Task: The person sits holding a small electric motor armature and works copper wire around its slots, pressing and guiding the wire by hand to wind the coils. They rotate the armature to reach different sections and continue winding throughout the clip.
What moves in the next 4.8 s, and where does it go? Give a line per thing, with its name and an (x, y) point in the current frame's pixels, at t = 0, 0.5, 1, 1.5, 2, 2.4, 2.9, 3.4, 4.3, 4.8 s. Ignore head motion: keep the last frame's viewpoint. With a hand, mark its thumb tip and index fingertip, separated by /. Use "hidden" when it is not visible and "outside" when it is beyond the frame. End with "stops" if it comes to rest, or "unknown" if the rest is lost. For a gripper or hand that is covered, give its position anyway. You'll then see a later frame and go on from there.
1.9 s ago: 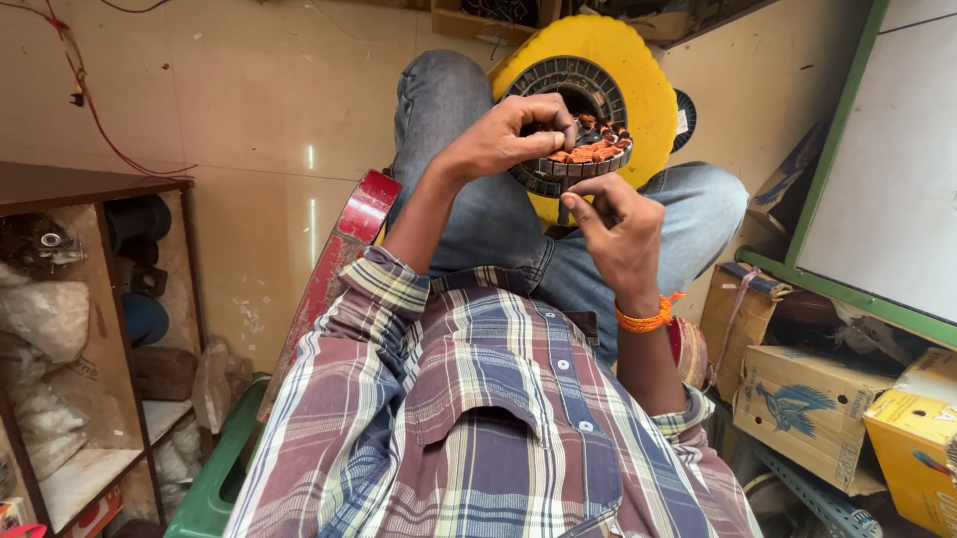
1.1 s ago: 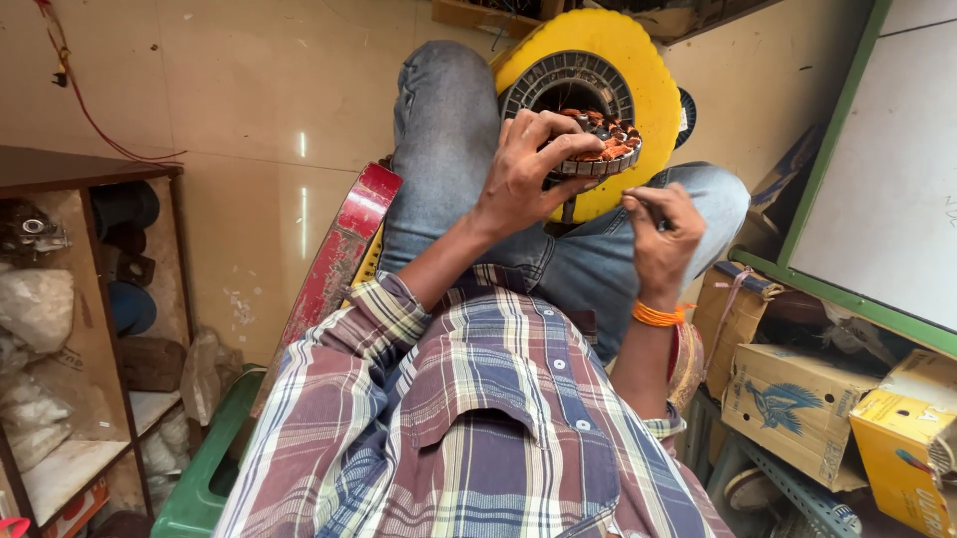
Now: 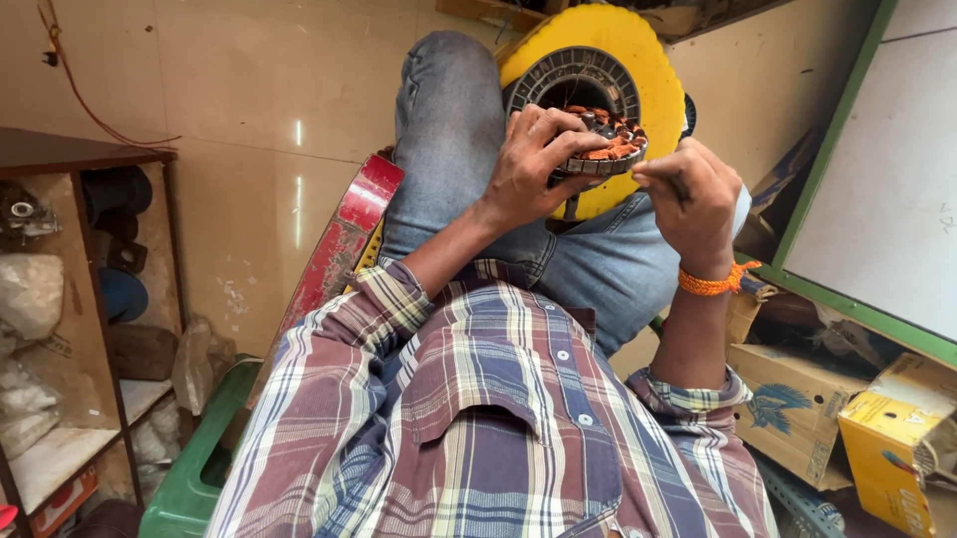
motor armature with copper coils: (594, 143) (607, 135) (599, 137) (600, 138) (597, 136) (597, 133) (599, 138) (586, 133) (590, 134) (595, 123)
thin copper wire: (632, 172) (641, 194) (640, 169) (626, 148) (626, 123) (605, 106) (598, 91) (621, 133) (552, 178) (626, 181)
left hand: (599, 182)/(605, 141) (622, 178)/(622, 137) (608, 174)/(610, 137) (613, 173)/(610, 135) (614, 171)/(611, 133) (609, 169)/(604, 131) (604, 109)/(586, 25) (582, 122)/(594, 89) (573, 122)/(579, 94) (599, 163)/(609, 117)
right hand: (640, 167)/(649, 170) (647, 195)/(652, 193) (651, 169)/(657, 169) (634, 148)/(642, 148) (637, 121)/(643, 120) (610, 104)/(619, 98) (602, 87)/(618, 80) (623, 135)/(640, 129) (557, 182)/(555, 180) (632, 182)/(634, 174)

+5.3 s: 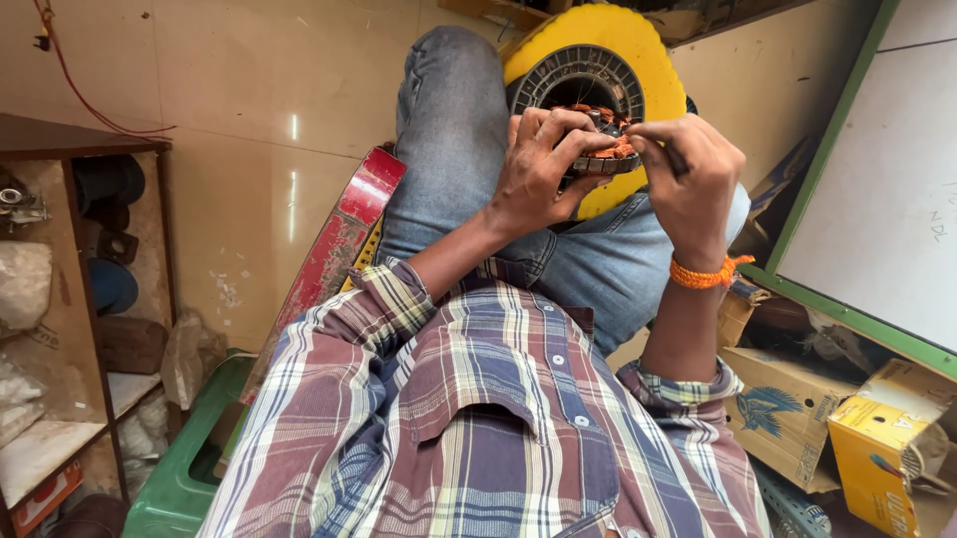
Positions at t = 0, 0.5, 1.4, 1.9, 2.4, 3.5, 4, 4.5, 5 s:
motor armature with copper coils: (592, 142) (599, 141) (599, 153) (598, 160) (613, 143) stops
thin copper wire: (628, 133) (618, 112) (577, 194) (573, 198) (607, 190) (631, 120) (628, 163) (583, 188) (586, 187)
left hand: (606, 183)/(606, 139) (620, 172)/(605, 134) (585, 145)/(592, 145) (574, 157)/(590, 157) (610, 185)/(620, 136) (629, 166)/(614, 124) (596, 141)/(600, 141) (589, 149)/(597, 146) (594, 175)/(602, 135)
right hand: (634, 138)/(639, 132) (626, 110)/(633, 103) (582, 199)/(589, 196) (575, 202)/(578, 197) (614, 192)/(616, 193) (640, 118)/(650, 114) (630, 165)/(644, 164) (583, 193)/(591, 196) (589, 190)/(593, 191)

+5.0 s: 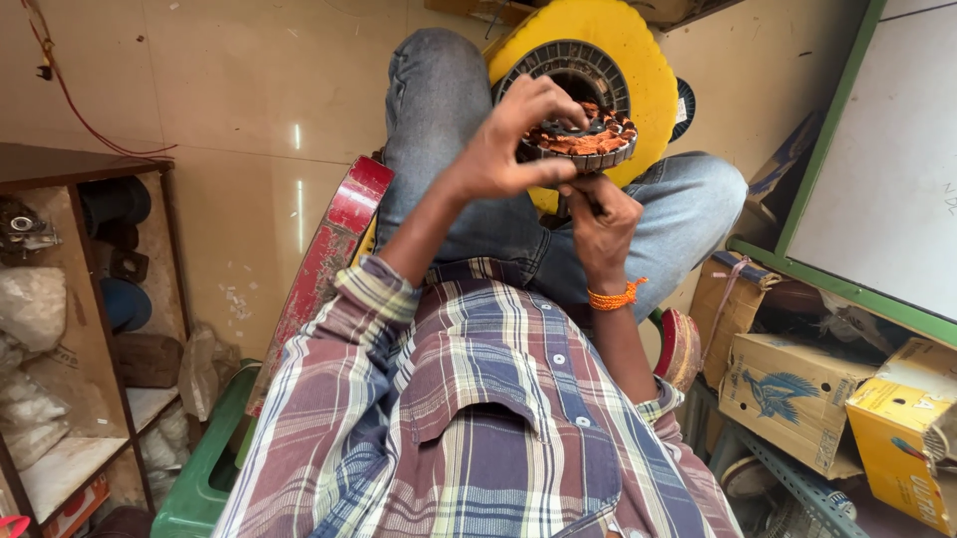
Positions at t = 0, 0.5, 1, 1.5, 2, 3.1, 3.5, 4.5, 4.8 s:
thin copper wire: (565, 182) (647, 176) (613, 122) (607, 107) (610, 127) (572, 184) (568, 177) (628, 146) (609, 115)
left hand: (569, 170)/(573, 130) (586, 179)/(586, 140) (590, 178)/(590, 142) (594, 179)/(585, 132) (584, 122)/(593, 122) (566, 133)/(581, 129) (563, 154)/(582, 132) (587, 174)/(593, 142) (589, 172)/(595, 137)
right hand: (569, 186)/(573, 186) (649, 179)/(658, 177) (620, 123)/(626, 119) (609, 106)/(620, 102) (614, 128)/(628, 126) (576, 185)/(573, 177) (575, 181)/(574, 169) (635, 149)/(641, 143) (612, 116)/(621, 109)

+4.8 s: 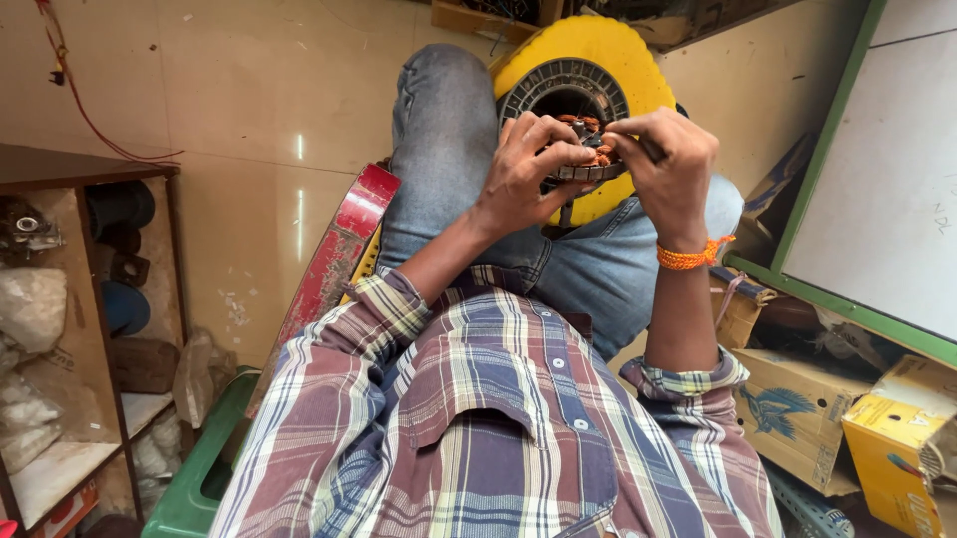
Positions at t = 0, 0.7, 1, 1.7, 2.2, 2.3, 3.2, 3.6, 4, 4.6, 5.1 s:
thin copper wire: (604, 133) (587, 179) (562, 193) (635, 185) (602, 138) (601, 135) (600, 180) (561, 194) (587, 198) (614, 144) (598, 110)
left hand: (585, 188)/(591, 153) (571, 150)/(578, 149) (564, 155)/(575, 149) (589, 184)/(597, 147) (589, 182)/(598, 147) (591, 187)/(594, 144) (563, 155)/(571, 149) (561, 155)/(571, 147) (580, 195)/(594, 143) (589, 184)/(589, 144) (599, 170)/(588, 124)
right hand: (608, 134)/(616, 127) (592, 181)/(604, 175) (565, 196)/(570, 190) (634, 187)/(639, 185) (606, 137)/(614, 135) (605, 135)/(615, 131) (604, 186)/(612, 174) (567, 200)/(568, 192) (579, 201)/(581, 204) (621, 148)/(628, 146) (608, 110)/(615, 106)

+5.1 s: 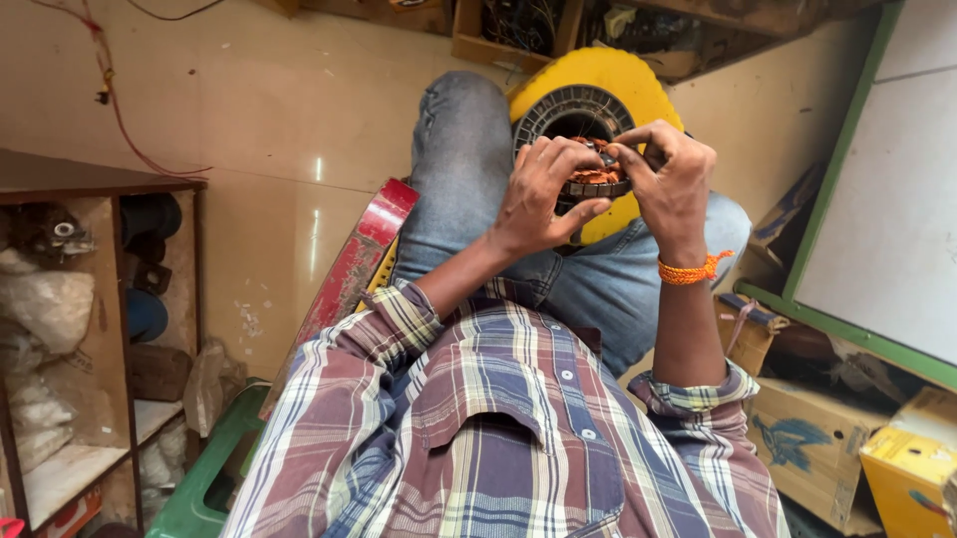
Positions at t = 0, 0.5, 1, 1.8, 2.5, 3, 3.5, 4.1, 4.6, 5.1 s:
thin copper wire: (609, 145) (614, 180) (565, 218) (627, 215) (612, 177) (609, 205) (613, 176) (626, 190) (608, 174) (595, 165)
left hand: (608, 199)/(599, 157) (586, 165)/(590, 165) (563, 181)/(566, 175) (585, 206)/(583, 175) (586, 208)/(586, 175) (589, 207)/(589, 173) (593, 205)/(591, 173) (590, 206)/(589, 177) (587, 208)/(585, 177) (583, 208)/(579, 177)
right hand: (618, 145)/(625, 141) (618, 180)/(630, 176) (568, 221)/(573, 220) (632, 219)/(638, 215) (617, 177)/(627, 176) (613, 205)/(625, 203) (617, 171)/(628, 171) (632, 186)/(641, 185) (613, 174)/(619, 171) (603, 163)/(605, 159)

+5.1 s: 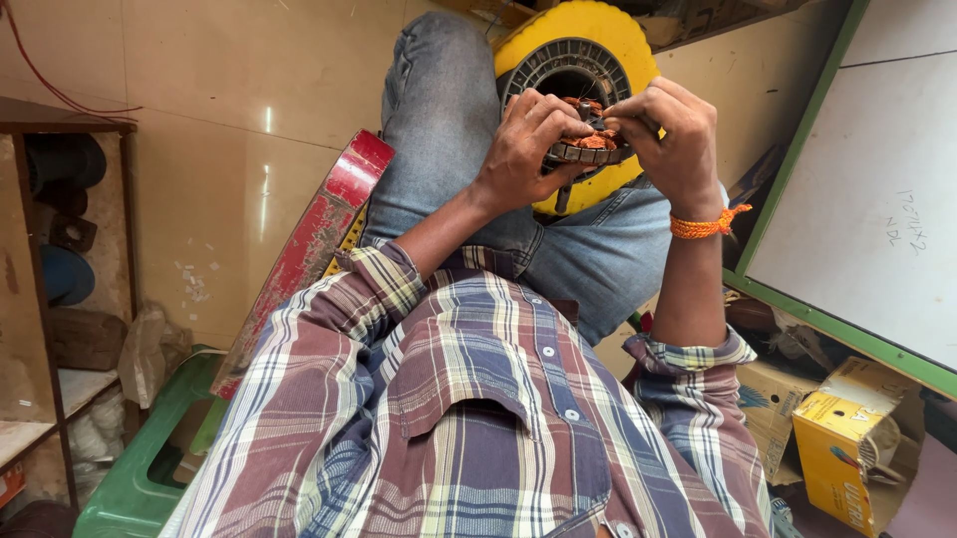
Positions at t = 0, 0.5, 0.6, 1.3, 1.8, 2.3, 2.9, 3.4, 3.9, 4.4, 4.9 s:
thin copper wire: (604, 117) (602, 133) (602, 130) (604, 112) (602, 112) (610, 113) (606, 108) (604, 110) (606, 106) (701, 154) (552, 220)
left hand: (585, 165)/(586, 130) (596, 182)/(582, 134) (604, 175)/(586, 130) (607, 171)/(586, 125) (604, 170)/(586, 125) (604, 172)/(590, 123) (605, 175)/(591, 125) (602, 174)/(585, 126) (615, 136)/(588, 115) (588, 118)/(600, 118) (576, 128)/(590, 128)
right hand: (613, 115)/(616, 111) (609, 133)/(617, 129) (611, 127)/(616, 123) (611, 111)/(621, 109) (607, 111)/(619, 105) (609, 109)/(626, 106) (609, 105)/(624, 102) (606, 108)/(622, 105) (609, 103)/(621, 98) (694, 142)/(712, 157) (576, 228)/(562, 217)

